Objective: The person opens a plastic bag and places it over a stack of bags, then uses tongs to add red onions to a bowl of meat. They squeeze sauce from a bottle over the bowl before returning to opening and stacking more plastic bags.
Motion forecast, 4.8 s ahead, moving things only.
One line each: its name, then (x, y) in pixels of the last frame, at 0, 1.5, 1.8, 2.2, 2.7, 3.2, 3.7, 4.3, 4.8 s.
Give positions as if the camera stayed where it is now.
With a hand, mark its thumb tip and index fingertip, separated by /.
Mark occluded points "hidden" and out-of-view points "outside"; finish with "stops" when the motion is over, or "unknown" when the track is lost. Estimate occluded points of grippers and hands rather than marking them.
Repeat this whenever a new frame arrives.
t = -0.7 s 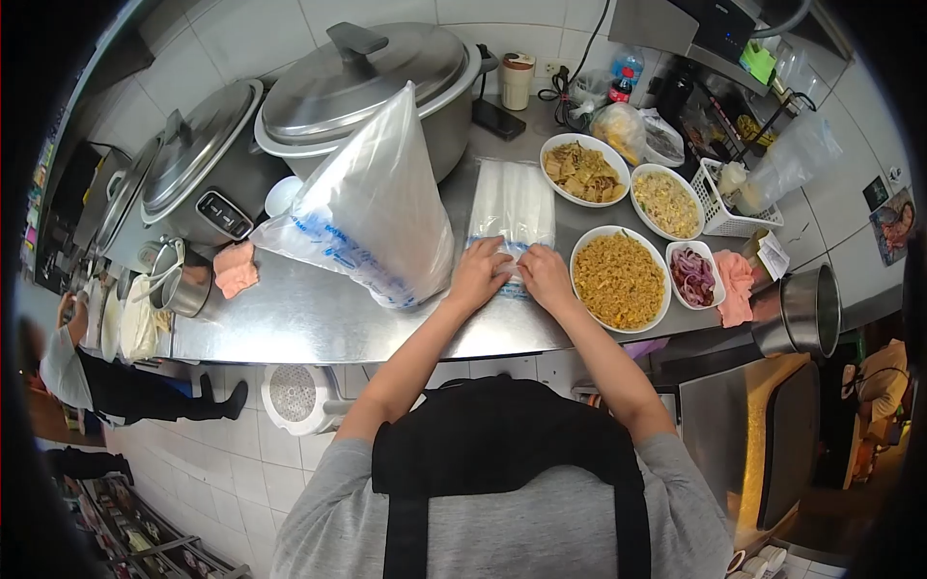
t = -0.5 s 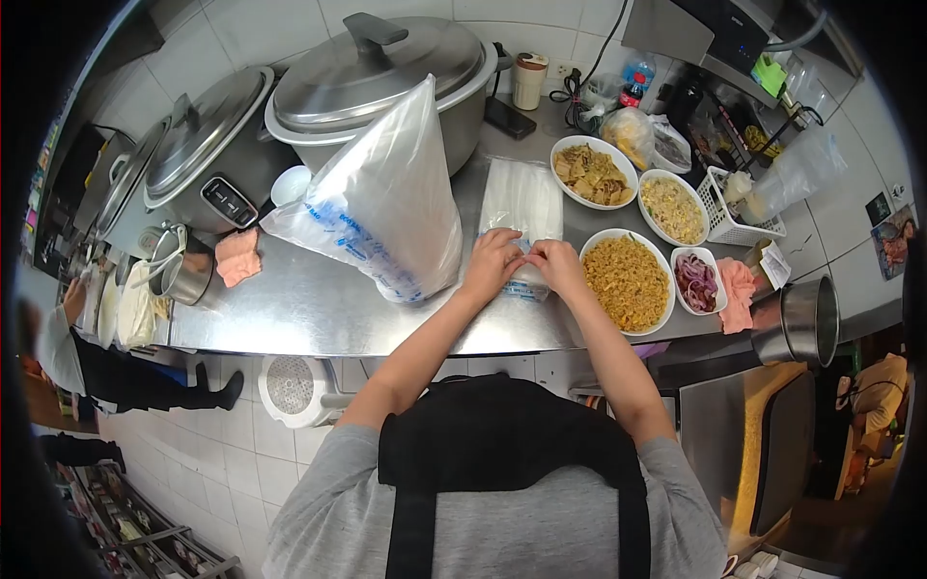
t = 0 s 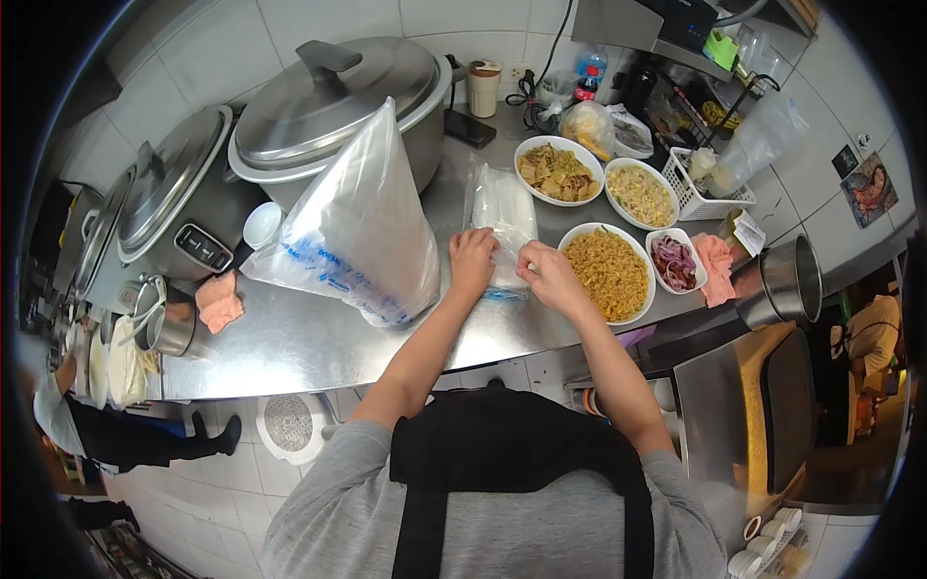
clear plastic bag with blue print: (507, 256) (380, 327) (347, 337) (311, 357) (350, 393) (342, 382) (414, 367) (328, 114) (352, 210)
left hand: (491, 257)/(496, 249) (348, 280)/(361, 290) (307, 298)/(317, 300) (251, 326)/(237, 321) (303, 348)/(279, 330) (291, 345)/(264, 329) (359, 391)/(318, 380) (264, 227)/(271, 222) (336, 286)/(341, 283)
right hand: (522, 271)/(526, 269) (407, 259)/(385, 276) (374, 303)/(363, 309) (340, 339)/(347, 339) (370, 306)/(384, 307) (364, 359)/(371, 348) (464, 291)/(482, 293) (391, 176)/(384, 183) (410, 231)/(409, 234)

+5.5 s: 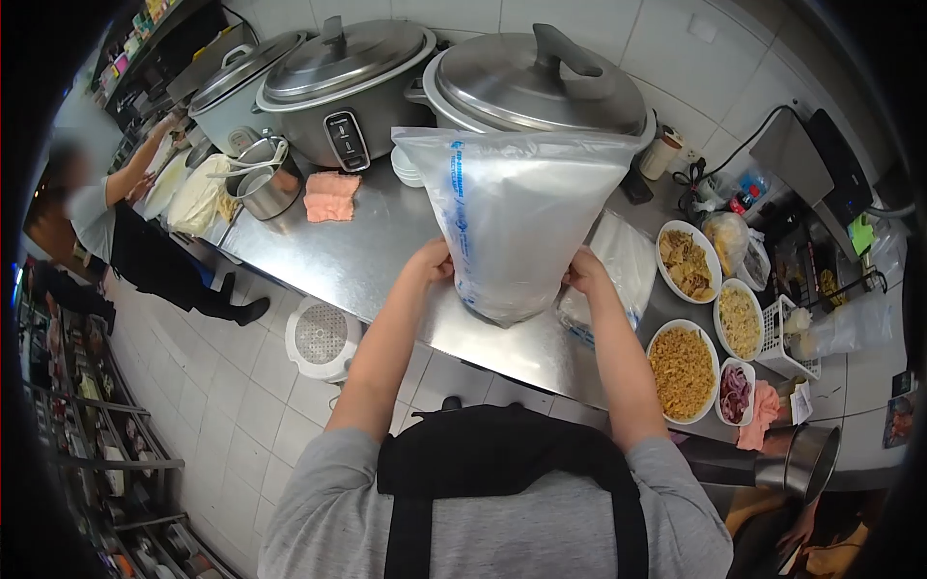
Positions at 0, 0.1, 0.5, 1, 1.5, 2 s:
left hand: (467, 242)/(472, 240) (453, 259)/(458, 254) (469, 304)/(456, 287) (495, 263)/(468, 217) (452, 225)/(405, 144) (479, 299)/(460, 266)
right hand: (556, 248)/(552, 248) (565, 263)/(562, 258) (549, 303)/(559, 286) (521, 274)/(575, 234) (548, 254)/(609, 199) (526, 286)/(564, 257)

